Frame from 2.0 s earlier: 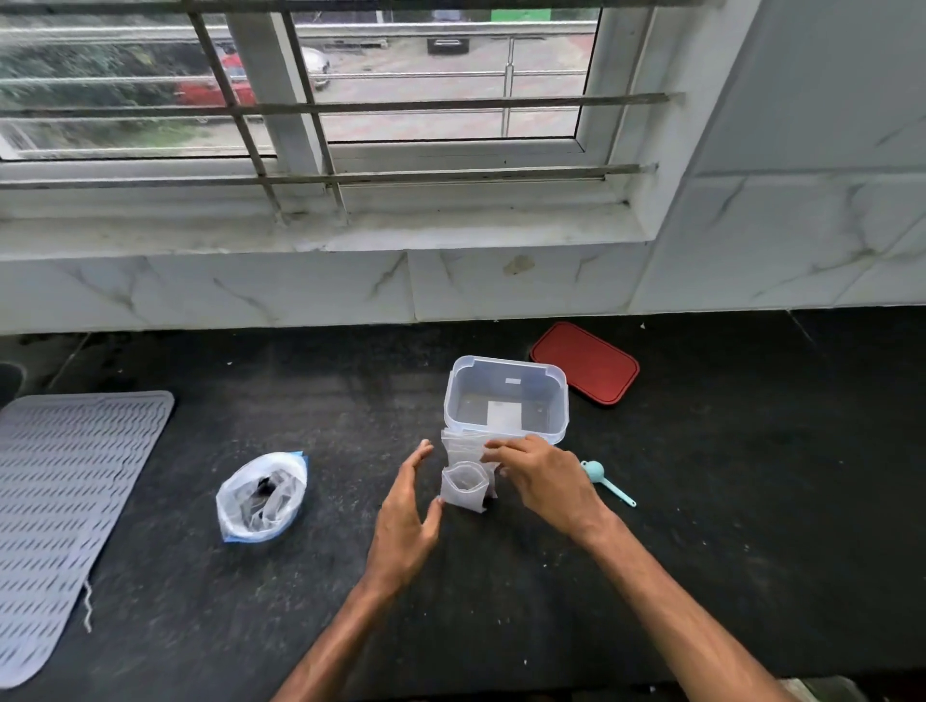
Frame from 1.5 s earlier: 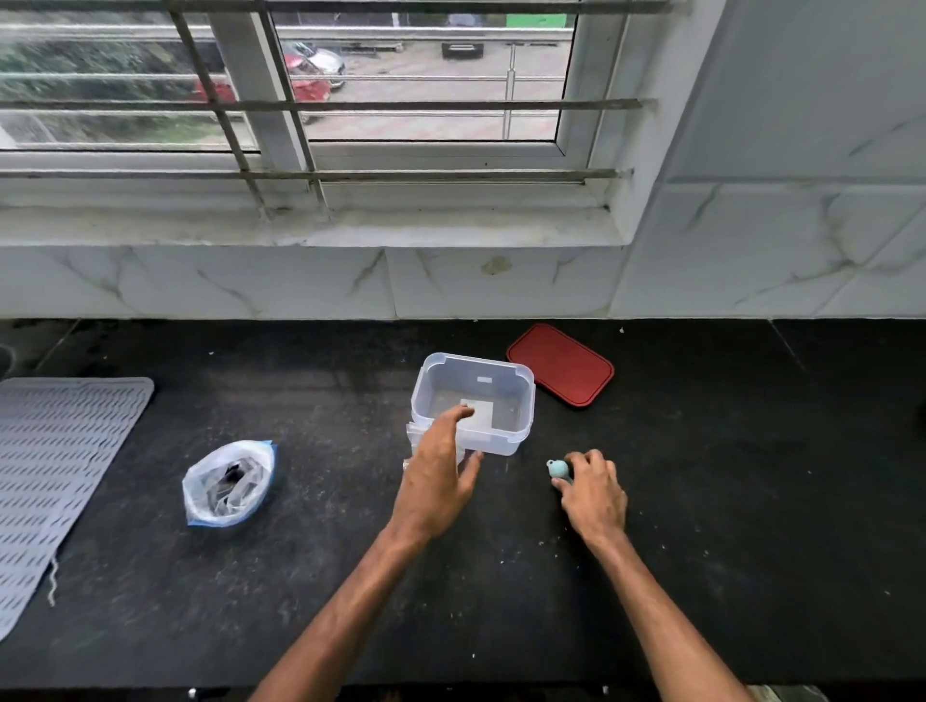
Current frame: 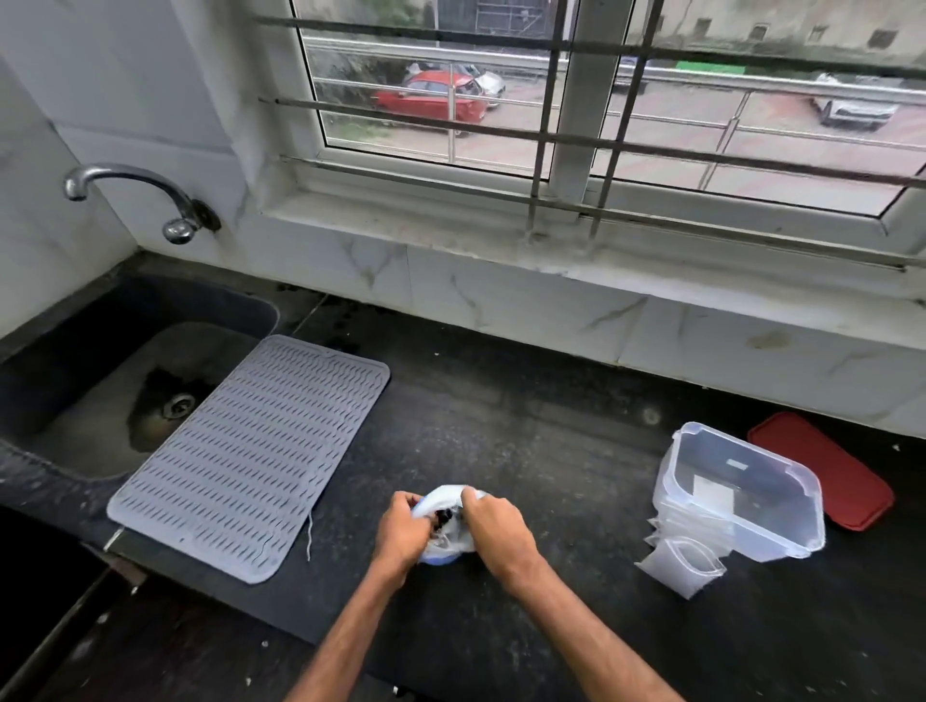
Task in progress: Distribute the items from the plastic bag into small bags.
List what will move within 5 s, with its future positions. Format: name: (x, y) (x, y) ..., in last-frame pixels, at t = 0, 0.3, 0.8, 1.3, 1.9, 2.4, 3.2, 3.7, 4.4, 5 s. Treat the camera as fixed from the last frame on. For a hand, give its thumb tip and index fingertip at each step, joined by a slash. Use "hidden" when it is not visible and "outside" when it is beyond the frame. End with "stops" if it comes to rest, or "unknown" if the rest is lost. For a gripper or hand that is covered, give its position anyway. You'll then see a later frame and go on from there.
plastic bag with blue zip: (446, 524) (447, 532) (449, 536) (456, 525) (456, 532) (464, 533) (461, 537) (468, 532) (469, 528) (465, 521)
left hand: (428, 522)/(425, 511) (419, 519)/(423, 518) (447, 523)/(428, 514) (449, 481)/(442, 491) (448, 490)/(447, 504) (459, 493)/(449, 510) (455, 508)/(463, 507) (473, 503)/(458, 509) (488, 509)/(452, 487) (454, 501)/(439, 486)
right hand: (474, 514)/(471, 504) (484, 522)/(478, 513) (485, 520)/(484, 523) (484, 520)/(481, 522) (480, 529)/(482, 532) (480, 533)/(483, 538) (484, 540)/(483, 540) (485, 534)/(486, 536) (483, 533)/(485, 534) (494, 527)/(499, 529)

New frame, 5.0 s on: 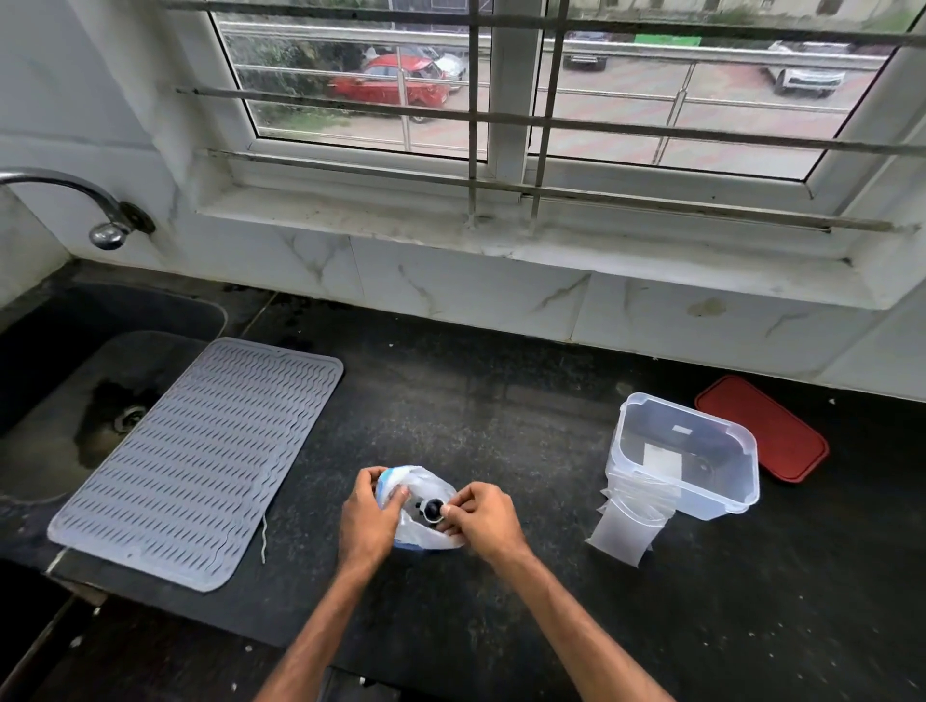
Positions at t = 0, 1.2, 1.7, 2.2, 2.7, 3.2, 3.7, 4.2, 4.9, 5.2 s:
plastic bag with blue zip: (417, 508) (425, 499) (425, 499) (425, 499) (425, 499) (425, 499) (425, 499) (425, 499) (417, 495) (430, 495)
light blue scoop: (437, 511) (699, 494) (669, 522) (678, 514) (675, 524) (687, 505) (706, 488) (450, 508) (439, 494) (440, 497)
small clear zip bag: (627, 531) (645, 531) (650, 536) (646, 533) (646, 532) (644, 526) (645, 532) (638, 537) stops
left hand: (404, 490)/(388, 476) (692, 556)/(618, 504) (689, 547)/(652, 515) (683, 544)/(641, 512) (682, 546)/(648, 515) (683, 537)/(636, 512) (694, 548)/(603, 497) (432, 505)/(387, 545) (388, 504)/(386, 499) (445, 501)/(431, 519)
right hand: (445, 511)/(450, 513) (710, 503)/(708, 499) (683, 532)/(685, 527) (686, 524)/(690, 517) (684, 531)/(676, 521) (692, 511)/(694, 507) (708, 498)/(715, 486) (469, 506)/(458, 506) (461, 501)/(455, 500) (452, 508)/(451, 512)

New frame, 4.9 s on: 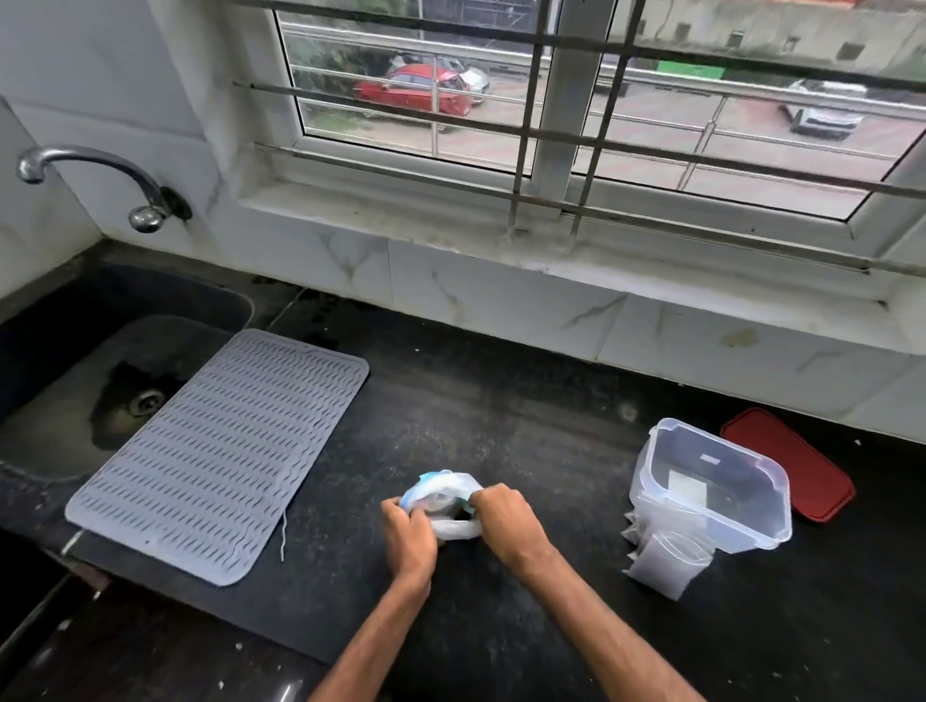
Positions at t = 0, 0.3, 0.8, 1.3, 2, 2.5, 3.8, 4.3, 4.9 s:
plastic bag with blue zip: (441, 504) (453, 505) (456, 512) (467, 519) (469, 519) (456, 529) (445, 494) stops
light blue scoop: (466, 505) (468, 508) (479, 509) (490, 520) (481, 530) (470, 534) (630, 519) (680, 537) (667, 538)
small clear zip bag: (668, 564) (668, 564) (668, 564) (668, 564) (668, 564) (668, 564) (668, 564) (688, 573) (691, 577)
left hand: (414, 511)/(411, 506) (470, 513)/(452, 530) (431, 533)/(428, 527) (437, 536)/(434, 521) (446, 508)/(429, 501) (421, 528)/(419, 518) (432, 474)/(409, 459) (691, 603)/(669, 548) (691, 595)/(671, 552)
right hand: (489, 513)/(480, 513) (479, 520)/(477, 524) (490, 523)/(479, 511) (508, 542)/(492, 543) (490, 547)/(481, 534) (484, 552)/(479, 541) (669, 546)/(661, 535) (741, 566)/(728, 550) (749, 579)/(729, 559)

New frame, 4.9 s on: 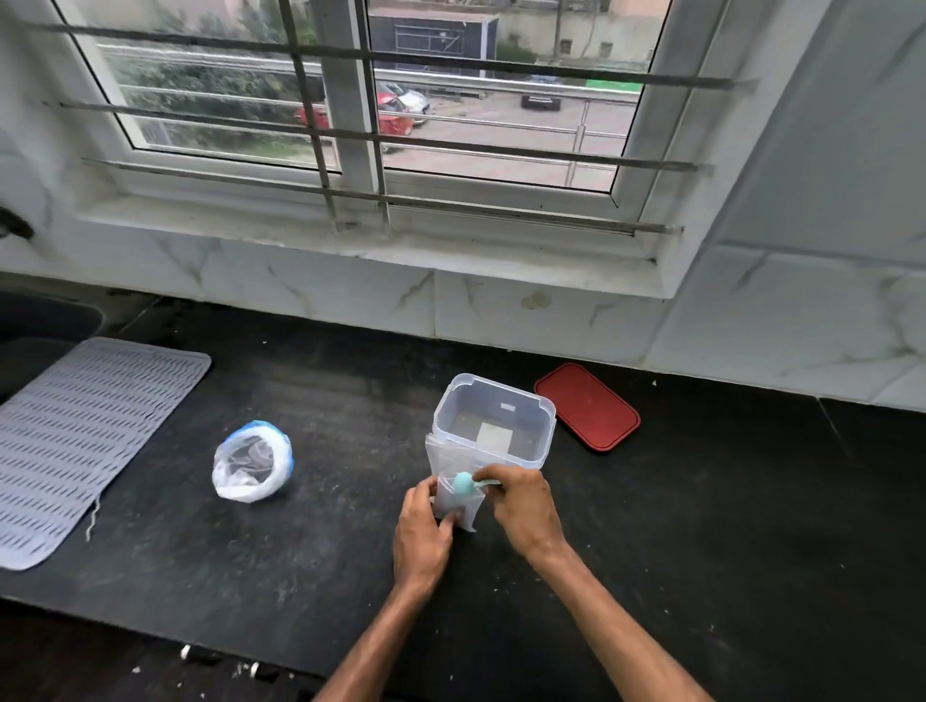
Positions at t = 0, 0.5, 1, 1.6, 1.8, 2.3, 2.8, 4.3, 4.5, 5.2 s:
light blue scoop: (470, 482) (587, 499) stops
small clear zip bag: (459, 504) (469, 504) (466, 466) (434, 458) (426, 463) (406, 471) (412, 482) (467, 426) (466, 435) (466, 435)
small clear zip bag: hidden hidden (456, 501) (456, 501) (456, 501) (456, 501) (456, 501) (456, 501) (454, 492) (505, 413)
left hand: (457, 519)/(444, 485) (454, 497)/(453, 498) (449, 456)/(449, 454) (421, 437)/(421, 434) (413, 440)/(411, 438) (391, 454)/(387, 453) (394, 469)/(388, 475) (435, 460)/(423, 428) (431, 464)/(437, 448) (405, 449)/(404, 451)
right hand: (492, 495)/(474, 479) (591, 516)/(591, 499) (539, 456)/(541, 433) (428, 434)/(433, 435) (419, 439)/(425, 438) (402, 456)/(410, 455) (413, 470)/(421, 471) (477, 419)/(465, 401) (456, 455)/(474, 449) (529, 408)/(515, 411)

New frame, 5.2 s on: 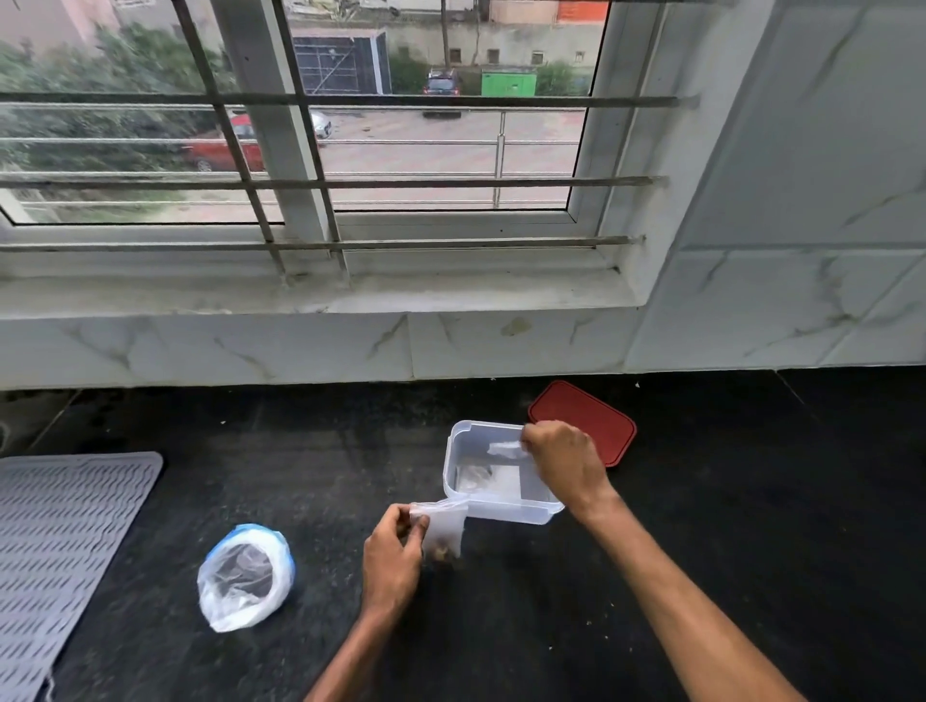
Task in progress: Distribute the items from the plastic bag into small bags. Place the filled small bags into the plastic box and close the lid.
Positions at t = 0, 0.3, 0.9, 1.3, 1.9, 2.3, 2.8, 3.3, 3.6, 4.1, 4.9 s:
red lid: (587, 417) (587, 417) (587, 417) (587, 417) (587, 417) (587, 417) (581, 416) (589, 410) (509, 493) (509, 495) (518, 488)
clear plastic box: (502, 472) (502, 472) (502, 472) (502, 472) (502, 472) (510, 479) (502, 491) (500, 499) (500, 535) (512, 540) (512, 540)
small clear zip bag: (511, 450) (511, 491) hidden hidden hidden hidden hidden hidden hidden hidden hidden
small clear zip bag: (443, 528) (441, 517) (495, 524) (473, 468) hidden hidden hidden hidden hidden hidden hidden
small clear zip bag: (437, 524) (435, 511) (455, 501) (398, 487) (515, 462) (530, 488) (524, 500) (524, 500) hidden hidden hidden
left hand: (425, 520)/(425, 523) (423, 504)/(422, 508) (457, 498)/(432, 517) (392, 487)/(376, 508) (503, 461)/(486, 442) (481, 468)/(455, 424) (470, 502)/(445, 450) (453, 486)/(430, 461) (459, 486)/(442, 471) (477, 505)/(459, 447) (513, 492)/(480, 442)
right hand: (548, 448)/(534, 454) (539, 491)/(529, 493) (529, 487)/(504, 475) (505, 463)/(478, 459) (527, 437)/(523, 431) (534, 464)/(528, 462) (565, 461)/(580, 420) (606, 376)/(594, 363) (508, 450)/(503, 447) (501, 452)/(491, 439) (549, 437)/(537, 420)

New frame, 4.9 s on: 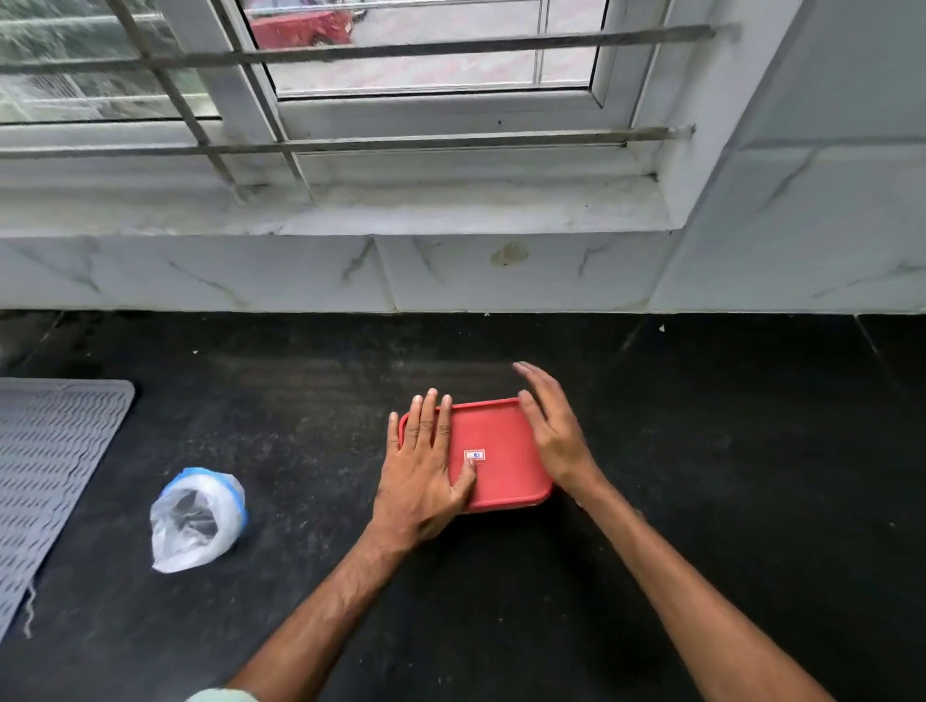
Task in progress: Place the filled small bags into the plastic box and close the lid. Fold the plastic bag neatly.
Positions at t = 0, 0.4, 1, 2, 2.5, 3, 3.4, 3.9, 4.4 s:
plastic bag with blue zip: (198, 520) (198, 520) (198, 520) (219, 500) (230, 490) (256, 492) (249, 475) (259, 475) (286, 455)
light blue scoop: hidden (589, 471) (450, 432) (477, 446) stops
left hand: (471, 459)/(441, 399) (470, 456)/(438, 395) (344, 423)/(329, 369) (197, 493)/(165, 514) (225, 519)/(179, 503) (206, 494)/(197, 459) (210, 484)/(194, 478) (223, 498)/(208, 500) (224, 509)/(210, 517)
right hand: (520, 399)/(513, 376) (586, 487)/(596, 463) (442, 421)/(479, 392) (234, 479)/(247, 487) (284, 452)/(265, 453) (318, 450)/(284, 447) (246, 504)/(224, 505) (221, 494)/(247, 505) (246, 483)/(271, 450)

